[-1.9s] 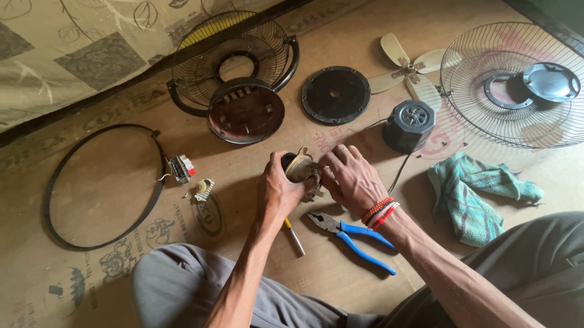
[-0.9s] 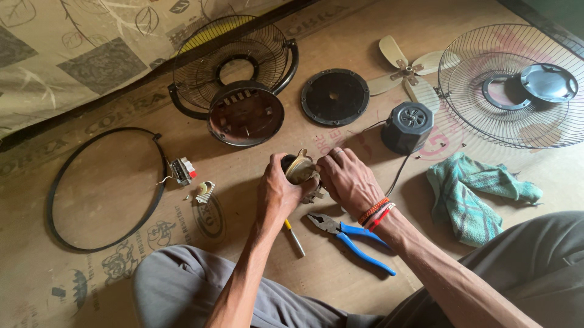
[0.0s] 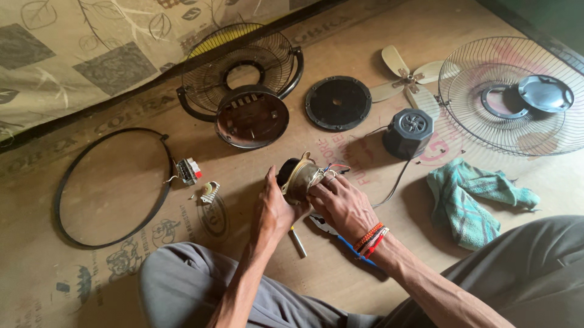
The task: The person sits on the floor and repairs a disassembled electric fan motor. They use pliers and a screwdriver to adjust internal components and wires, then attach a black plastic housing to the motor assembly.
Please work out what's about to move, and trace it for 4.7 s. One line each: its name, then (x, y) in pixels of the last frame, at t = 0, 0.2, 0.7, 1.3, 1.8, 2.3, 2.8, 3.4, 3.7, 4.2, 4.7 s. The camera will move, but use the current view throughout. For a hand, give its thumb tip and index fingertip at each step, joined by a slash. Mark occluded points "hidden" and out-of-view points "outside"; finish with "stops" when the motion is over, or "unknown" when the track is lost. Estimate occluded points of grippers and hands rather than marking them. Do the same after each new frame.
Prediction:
metal fan motor with wires: (300, 179) (300, 180) (302, 180) (301, 180) (300, 180) (301, 181) (300, 181) (300, 180) (299, 181) (300, 181) (313, 185)
left hand: (309, 203)/(271, 165) (309, 201)/(272, 167) (310, 204)/(275, 168) (311, 202)/(275, 167) (309, 203)/(274, 168) (306, 204)/(274, 170) (308, 203)/(273, 170) (309, 203)/(274, 168) (310, 203)/(274, 169) (308, 202)/(275, 170) (331, 174)/(311, 139)
right hand: (313, 202)/(313, 190) (311, 201)/(314, 188) (314, 199)/(314, 189) (315, 200)/(315, 190) (313, 202)/(313, 190) (313, 199)/(313, 190) (311, 198)/(313, 191) (314, 201)/(315, 191) (312, 201)/(314, 192) (312, 199)/(314, 193) (350, 188)/(354, 182)

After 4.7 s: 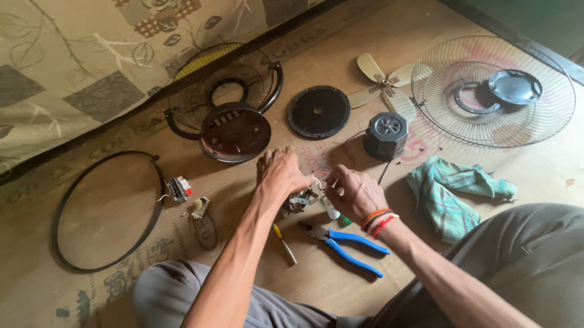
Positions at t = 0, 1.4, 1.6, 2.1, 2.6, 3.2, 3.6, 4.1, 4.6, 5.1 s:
left hand: (310, 180)/(289, 147) (303, 190)/(292, 182) (304, 190)/(292, 182) (308, 191)/(291, 182) (310, 192)/(290, 183) (307, 203)/(287, 191) stops
right hand: (327, 192)/(331, 185) (323, 190)/(317, 182) (324, 192)/(319, 187) (323, 195)/(317, 189) (319, 199)/(319, 190) (315, 205)/(315, 192) (315, 206)/(320, 193) (318, 198)/(319, 194) (318, 198)/(319, 197) (316, 197)/(317, 192)

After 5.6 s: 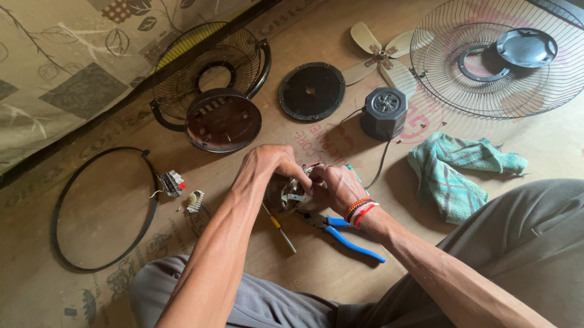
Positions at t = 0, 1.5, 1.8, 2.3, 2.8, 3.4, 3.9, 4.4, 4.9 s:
metal fan motor with wires: (287, 188) (278, 183) (277, 182) (280, 182) (283, 173) stops
blue-handled pliers: (334, 230) (334, 230) (334, 230) (334, 230) (309, 239) (322, 226) (324, 221) (319, 232) (330, 223)
left hand: (305, 192)/(286, 180) (295, 205)/(266, 181) (291, 203)/(262, 180) (294, 201)/(264, 178) (296, 196)/(263, 171) (294, 196)/(259, 168) (294, 198)/(266, 172) stops
right hand: (313, 188)/(312, 181) (298, 202)/(305, 209) (297, 203)/(304, 206) (309, 200)/(312, 199) (338, 252)/(344, 221) (341, 236)/(352, 227) (345, 234)/(353, 223) (327, 234)/(320, 240) (341, 239)/(347, 221)

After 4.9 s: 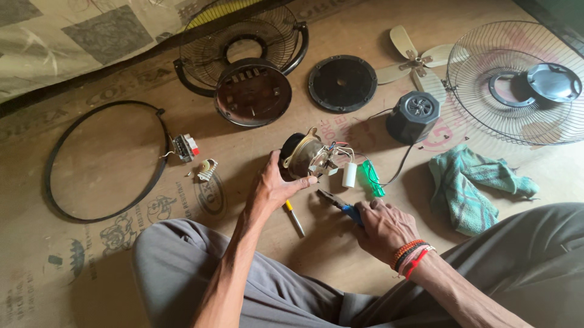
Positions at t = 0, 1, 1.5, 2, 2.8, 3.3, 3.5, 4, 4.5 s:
blue-handled pliers: (350, 211) (371, 213) (371, 213) (371, 213) (371, 213) (371, 213) (371, 213) (344, 209) (345, 204)
right hand: (354, 230)/(362, 214) (320, 177)/(322, 185) (323, 177)/(319, 191) (321, 179)/(318, 190) (321, 177)/(314, 188) (323, 178)/(316, 190) (322, 177)/(315, 188) (347, 213)/(346, 192) (353, 224)/(364, 208)

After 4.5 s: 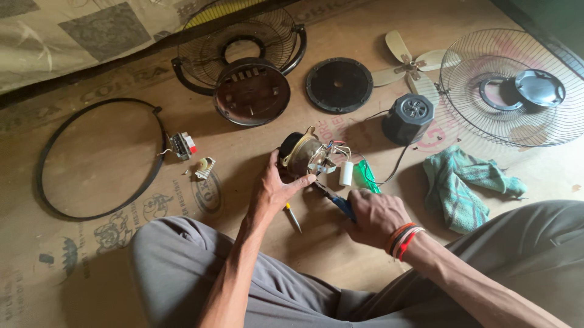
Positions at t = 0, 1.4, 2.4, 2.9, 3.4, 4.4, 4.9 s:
right hand: (350, 223)/(361, 207) (350, 217)/(350, 222) (352, 221)/(359, 218) (352, 219)/(358, 219) (350, 219)/(348, 222) (354, 220)/(358, 214) (346, 214)/(340, 215)

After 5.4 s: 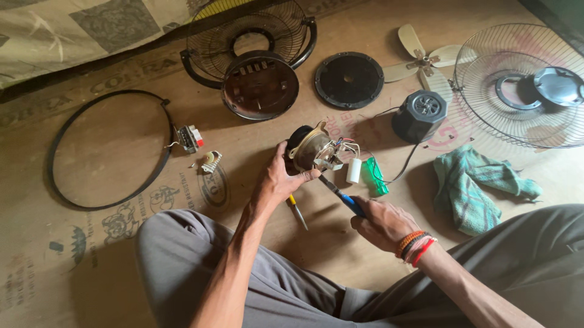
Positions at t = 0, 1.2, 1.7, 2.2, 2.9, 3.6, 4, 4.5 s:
left hand: (317, 176)/(285, 141) (320, 174)/(288, 135) (323, 172)/(286, 142) (319, 164)/(287, 138) (324, 169)/(291, 141) (317, 168)/(291, 139) (319, 171)/(290, 141) (323, 174)/(292, 140)
right hand: (355, 222)/(359, 215) (360, 219)/(363, 199) (358, 220)/(362, 201) (349, 206)/(339, 205) (352, 210)/(348, 210) (346, 199)/(319, 202) (343, 207)/(326, 206) (357, 210)/(355, 213)

